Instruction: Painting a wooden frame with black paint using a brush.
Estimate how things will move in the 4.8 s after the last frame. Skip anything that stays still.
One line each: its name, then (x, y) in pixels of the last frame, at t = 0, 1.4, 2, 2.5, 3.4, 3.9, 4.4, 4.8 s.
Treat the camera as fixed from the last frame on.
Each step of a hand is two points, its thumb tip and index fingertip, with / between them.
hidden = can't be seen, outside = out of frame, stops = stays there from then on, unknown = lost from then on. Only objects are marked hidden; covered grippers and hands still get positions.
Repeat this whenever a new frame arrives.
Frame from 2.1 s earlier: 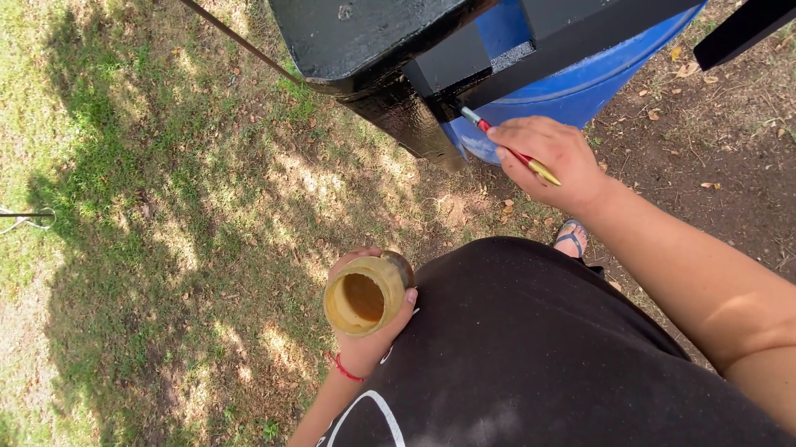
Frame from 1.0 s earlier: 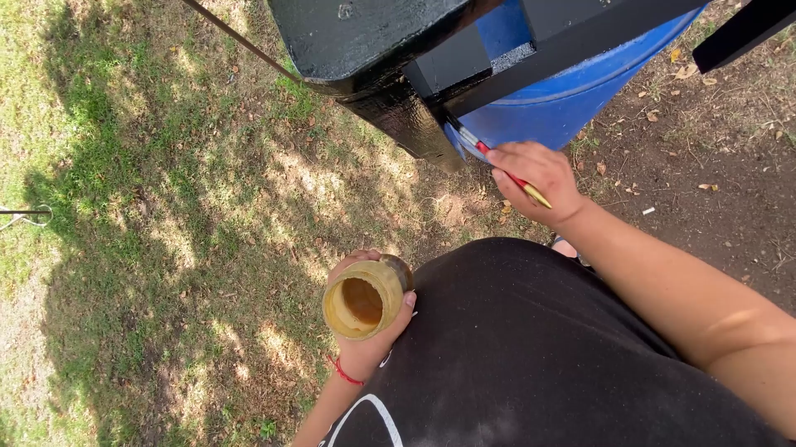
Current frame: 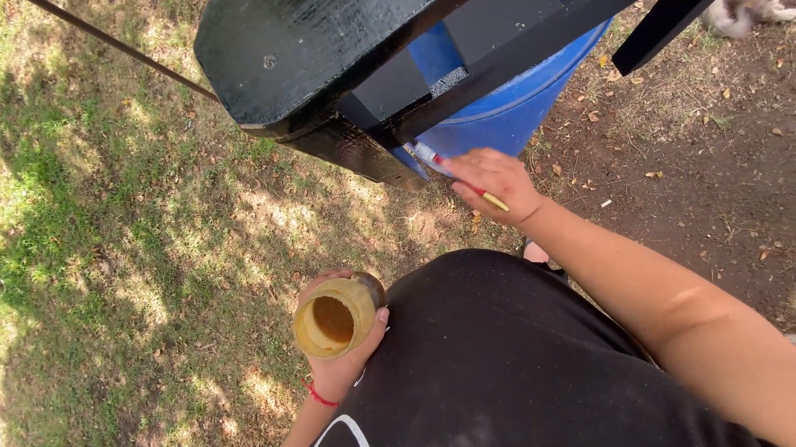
red-handled paintbrush: (454, 174) (519, 187) (486, 148) (504, 119) (494, 127) (550, 97) (487, 120) (468, 121)
open jar of amber varnish: (338, 314) (360, 303) (354, 309) (343, 312) (357, 311) (346, 325) (340, 326) (344, 319)
left hand: (383, 312)/(338, 279) (404, 306)/(359, 268) (398, 312)/(355, 274) (385, 316)/(341, 279) (398, 316)/(354, 280) (387, 331)/(344, 291) (379, 332)/(336, 292) (381, 325)/(338, 289)
right hand: (457, 179)/(446, 163) (562, 246)/(496, 204) (496, 161)/(501, 147) (517, 135)/(524, 142) (510, 140)/(510, 128) (558, 101)/(577, 114) (504, 130)/(526, 134) (482, 130)/(496, 138)

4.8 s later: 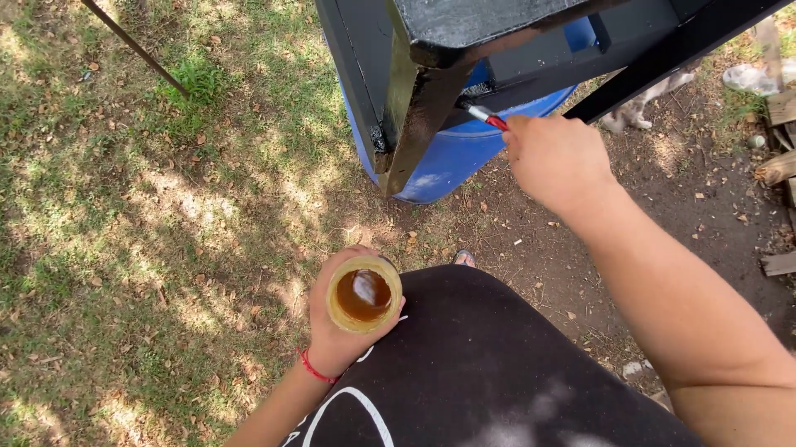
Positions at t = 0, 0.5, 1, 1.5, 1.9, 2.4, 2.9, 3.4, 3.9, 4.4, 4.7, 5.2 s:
red-handled paintbrush: (500, 124) (499, 114) (522, 127) (583, 102) (538, 119) (559, 116) (537, 126) (573, 110) (522, 123) (542, 125) (589, 116) (516, 150)
open jar of amber varnish: (364, 293) (363, 287) (349, 288) (364, 286) (372, 286) (370, 283) (373, 288) (381, 295) (376, 294) (388, 287) (381, 290) (380, 293)
left hand: (403, 302)/(363, 259) (398, 298)/(361, 252) (389, 299)/(352, 253) (403, 297)/(368, 248) (411, 297)/(377, 251) (410, 294)/(376, 248) (415, 297)/(384, 254) (422, 301)/(391, 260) (418, 302)/(386, 259) (427, 296)/(397, 251) (422, 299)/(390, 252) (422, 299)/(390, 255)
right hand: (516, 133)/(518, 145) (523, 132)/(508, 122) (546, 139)/(524, 127) (594, 123)/(588, 96) (531, 138)/(537, 115) (555, 141)/(553, 128) (536, 145)/(537, 125) (570, 127)/(569, 112) (520, 142)/(519, 124) (544, 143)/(536, 125) (583, 134)/(580, 118) (518, 164)/(511, 147)

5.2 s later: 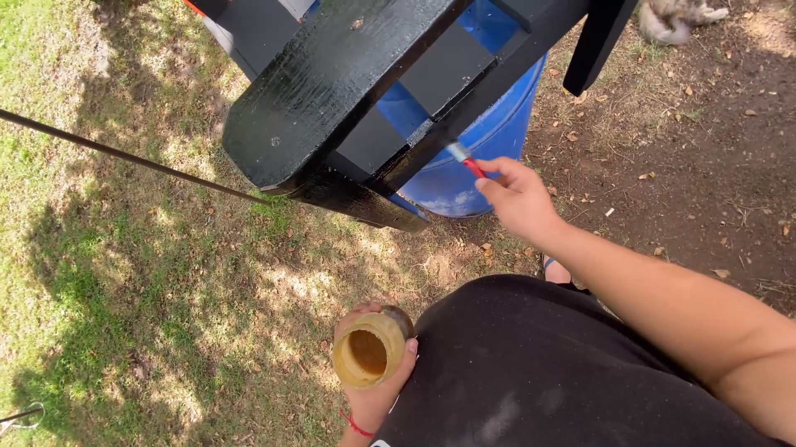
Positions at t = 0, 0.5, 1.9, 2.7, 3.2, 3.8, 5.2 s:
red-handled paintbrush: (474, 168) (478, 162) (496, 162) (481, 138) (539, 87) (492, 144) (471, 164)
right hand: (480, 179)/(470, 166) (487, 167)/(478, 172) (505, 167)/(491, 172) (493, 150)/(482, 150) (551, 95)/(539, 102) (502, 147)/(495, 151) (482, 175)/(474, 169)

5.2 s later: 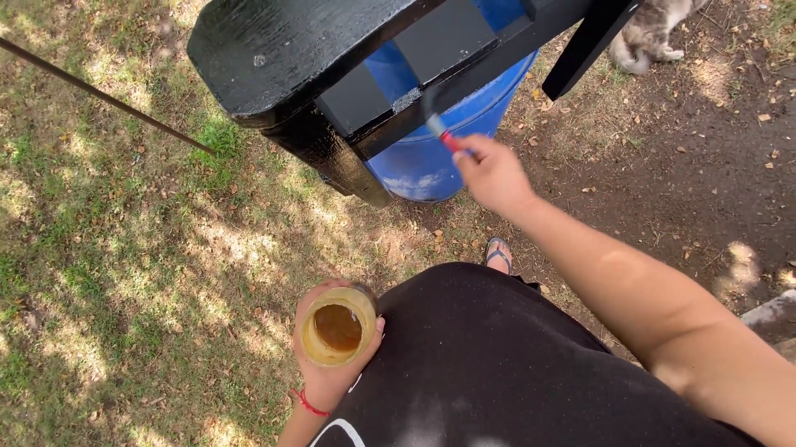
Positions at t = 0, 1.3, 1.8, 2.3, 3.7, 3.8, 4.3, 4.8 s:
red-handled paintbrush: (450, 143) (564, 192) (532, 235) (492, 289) (578, 151) (603, 122) (583, 82) (496, 131)
open jar of amber varnish: (338, 324) (367, 283) (375, 271) (390, 257) (414, 227) (411, 225) (390, 253) (378, 264)
left hand: (382, 324)/(340, 289) (403, 292)/(365, 249) (413, 289)/(374, 234) (414, 268)/(370, 217) (446, 244)/(398, 195) (448, 247)/(400, 195) (424, 264)/(387, 219) (416, 270)/(379, 229)
right hand: (460, 156)/(452, 148) (593, 232)/(559, 204) unknown

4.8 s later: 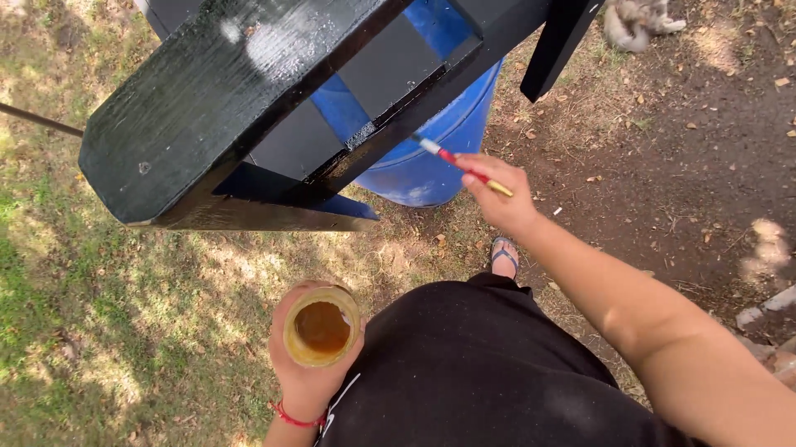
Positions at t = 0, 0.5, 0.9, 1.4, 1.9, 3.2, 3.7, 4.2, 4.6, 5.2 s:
red-handled paintbrush: (453, 159) (592, 53) (472, 137) (467, 139) (516, 88) (496, 63) (523, 56) (497, 59) (484, 62) (495, 65)
open jar of amber varnish: (322, 324) (339, 324) (334, 327) (322, 340) (315, 347) (282, 360) (281, 360) (278, 365) (277, 365) (277, 372)
left hand: (366, 324)/(320, 287) (382, 320)/(337, 287) (383, 322)/(338, 291) (375, 336)/(329, 302) (365, 338)/(321, 307) (330, 352)/(282, 324) (328, 352)/(281, 323) (325, 356)/(278, 328) (324, 356)/(275, 330) (322, 365)/(271, 335)
right hand: (468, 172)/(462, 158) (585, 76)/(590, 55) (487, 141)/(480, 130) (475, 138)/(478, 143) (516, 94)/(516, 91) (500, 68)/(491, 66) (522, 54)/(511, 50) (499, 64)/(487, 64) (485, 64)/(480, 67) (496, 68)/(485, 69)

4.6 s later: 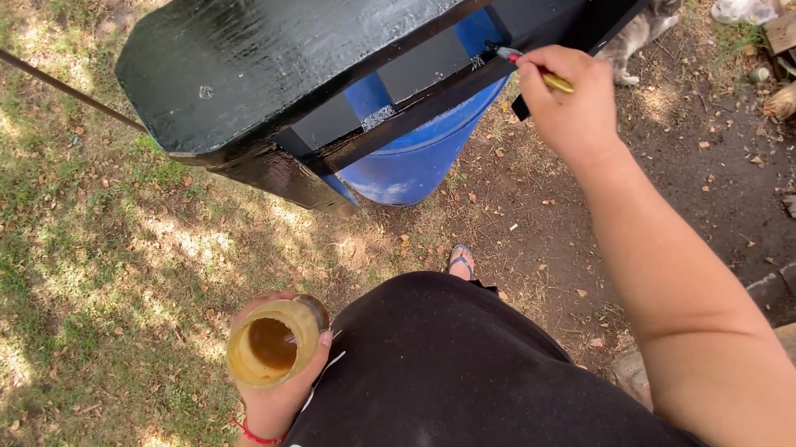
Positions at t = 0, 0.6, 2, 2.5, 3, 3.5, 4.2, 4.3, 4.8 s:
red-handled paintbrush: (525, 65) (534, 70) (536, 87) (602, 82) (571, 79) (582, 69) (605, 64) (600, 70) (576, 84)
open jar of amber varnish: (277, 340) (275, 348) (288, 338) (291, 332) (318, 323) (322, 326) (366, 321) (367, 321) (346, 330)
left hand: (328, 335)/(278, 302) (324, 343)/(272, 308) (338, 335)/(289, 299) (344, 333)/(300, 294) (366, 326)/(330, 283) (369, 330)/(332, 291) (408, 328)/(373, 285) (409, 329)/(372, 287) (391, 338)/(347, 292)
right hand: (526, 67)/(519, 68) (535, 73)/(523, 71) (536, 80)/(525, 89) (602, 98)/(604, 77) (580, 89)/(569, 75) (579, 85)/(580, 59) (596, 81)/(592, 73) (583, 91)/(580, 79) (563, 104)/(557, 95)

